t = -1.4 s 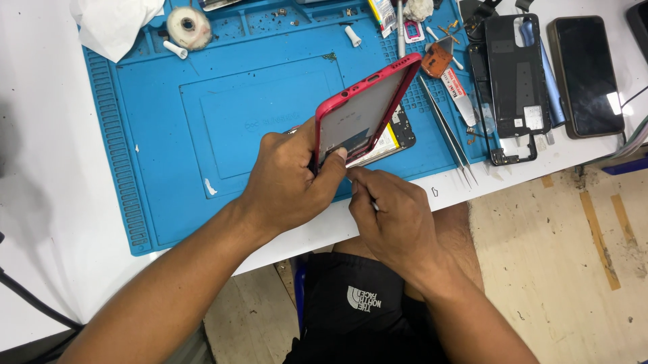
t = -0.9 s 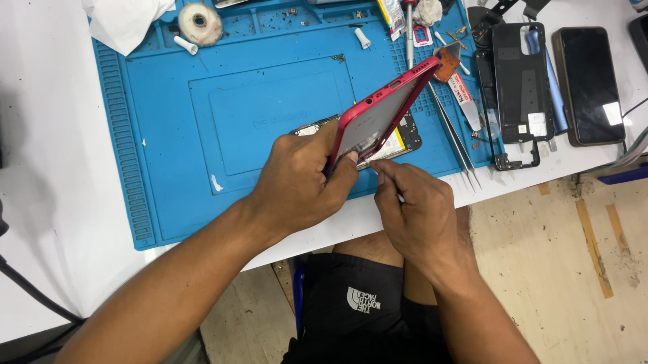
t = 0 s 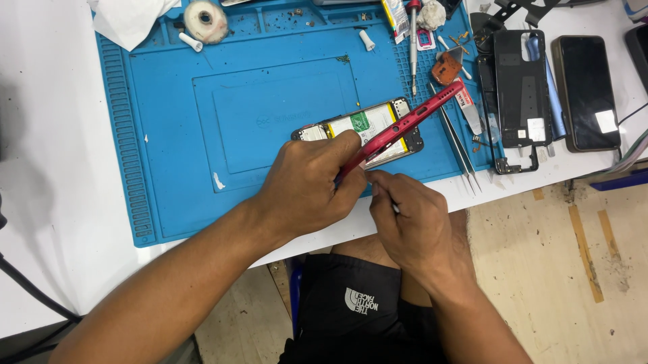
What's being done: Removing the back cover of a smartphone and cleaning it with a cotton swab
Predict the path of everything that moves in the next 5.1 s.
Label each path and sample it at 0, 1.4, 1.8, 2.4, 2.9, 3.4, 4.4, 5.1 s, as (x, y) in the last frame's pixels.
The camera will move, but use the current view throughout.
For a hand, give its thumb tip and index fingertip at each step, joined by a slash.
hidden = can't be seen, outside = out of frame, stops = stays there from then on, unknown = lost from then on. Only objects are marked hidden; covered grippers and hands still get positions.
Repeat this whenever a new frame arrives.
red phone back cover: (390, 136) (392, 132) (391, 131) (386, 123) (373, 116) (331, 85) (341, 88) (343, 91)
white cotton swab: (394, 206) (397, 200) (414, 191) (388, 208) (397, 199) (407, 190) (433, 192) (438, 192)
left hand: (357, 161)/(355, 173) (359, 159)/(355, 168) (357, 160)/(357, 164) (355, 149)/(352, 166) (350, 152)/(343, 172) (353, 135)/(352, 130) (356, 142)/(356, 128) (357, 142)/(361, 119)
right hand: (377, 184)/(365, 175) (382, 179)/(370, 169) (402, 167)/(388, 159) (374, 188)/(359, 179) (365, 194)/(352, 192) (424, 194)/(404, 179) (440, 203)/(425, 190) (441, 201)/(431, 194)

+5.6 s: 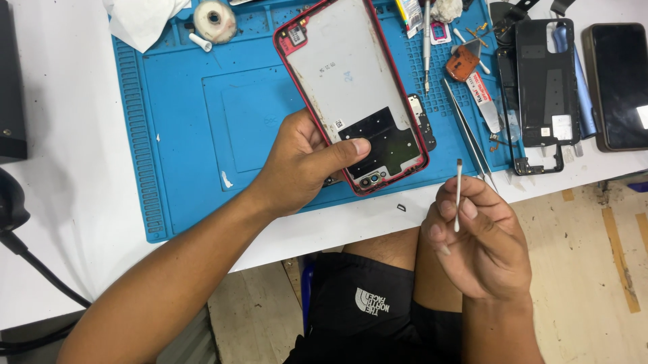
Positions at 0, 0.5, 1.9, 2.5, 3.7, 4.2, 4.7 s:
red phone back cover: (351, 93) (356, 98) (371, 109) (390, 112) (392, 157) (386, 153) (394, 153)
white cotton swab: (458, 195) (464, 199) (405, 205) (452, 200) (434, 180) (424, 181) (429, 184)
left hand: (366, 143)/(374, 119) (368, 148)/(376, 119) (374, 159)/(381, 130) (378, 159)/(391, 122) (541, 301)/(572, 336) unknown
right hand: (464, 208)/(451, 189) (456, 211)/(456, 197) (386, 199)/(400, 200) (433, 202)/(446, 200) (423, 182)/(428, 177) (410, 182)/(417, 174) (413, 190)/(420, 180)

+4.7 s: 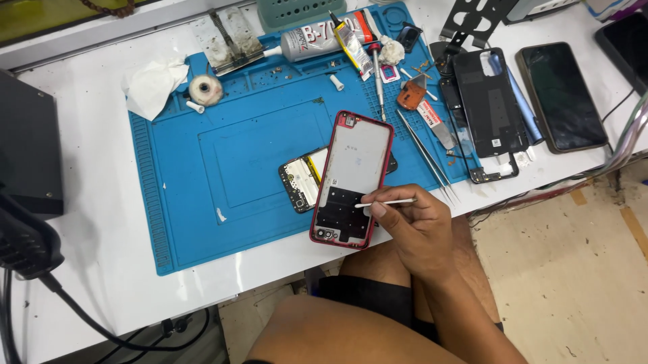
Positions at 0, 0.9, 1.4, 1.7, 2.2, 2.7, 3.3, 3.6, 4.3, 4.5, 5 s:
red phone back cover: (352, 180) (365, 174) (369, 172) (369, 172) (361, 187) (347, 188) (346, 191) (343, 189) (350, 211) (346, 218) (346, 220)
white cotton swab: (386, 202) (401, 198) (403, 201) (402, 202) (398, 216) (393, 225) (384, 231) (398, 219) (397, 185) (415, 182) (402, 174)
left hand: (526, 355)/(543, 360) (466, 246)/(475, 233) unknown
right hand: (373, 209)/(378, 200) (391, 200)/(396, 196) (394, 201)/(399, 196) (394, 203)/(400, 198) (386, 217)/(391, 214) (382, 228)/(390, 222) (373, 234)/(381, 229) (384, 218)/(393, 214) (378, 179)/(393, 183) (400, 176)/(415, 180) (389, 169)/(401, 170)

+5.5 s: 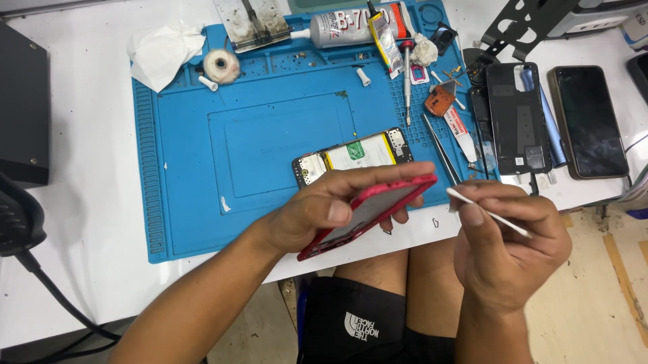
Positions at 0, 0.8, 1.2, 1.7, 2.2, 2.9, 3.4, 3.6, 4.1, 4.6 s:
red phone back cover: (367, 215) (348, 188) (249, 98) (230, 139) (230, 148) stops
white cotton swab: (489, 213) (521, 242) (485, 216) (492, 209) (484, 213) (425, 222) (330, 199) stops
left hand: (348, 213)/(424, 171) (317, 177)/(399, 138) (268, 96)/(248, 53) (284, 142)/(221, 73) (286, 147)/(223, 78) (289, 147)/(235, 85) (307, 177)/(255, 95) stops
right hand: (468, 206)/(486, 210) (502, 234)/(517, 235) (467, 213)/(480, 215) (476, 209)/(483, 210) (465, 211)/(479, 211) (405, 221)/(415, 215) (323, 200)/(322, 195) (323, 201)/(324, 195) (318, 202)/(319, 196) (317, 203)/(318, 196)

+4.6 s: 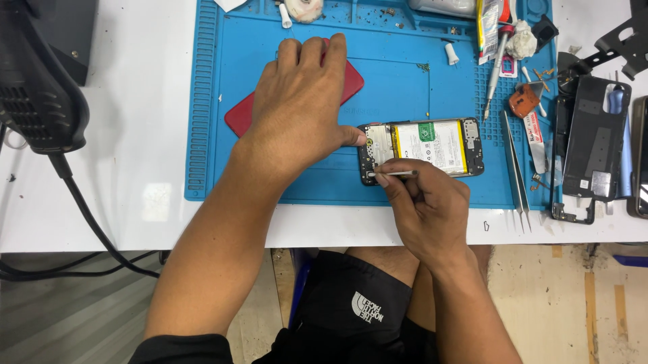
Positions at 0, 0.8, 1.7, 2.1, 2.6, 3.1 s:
white cotton swab: (392, 174) (397, 169) (392, 168) (392, 166) (424, 171) (399, 175)
left hand: (366, 145)/(338, 41) (367, 146)/(337, 42) (365, 142)/(339, 38) (365, 144)/(340, 38) (367, 125)/(385, 59) (338, 81)/(380, 55)
right hand: (381, 175)/(385, 167) (387, 169)/(390, 162) (383, 169)/(385, 162) (384, 167)/(384, 160) (407, 169)/(410, 166) (389, 175)/(391, 167)

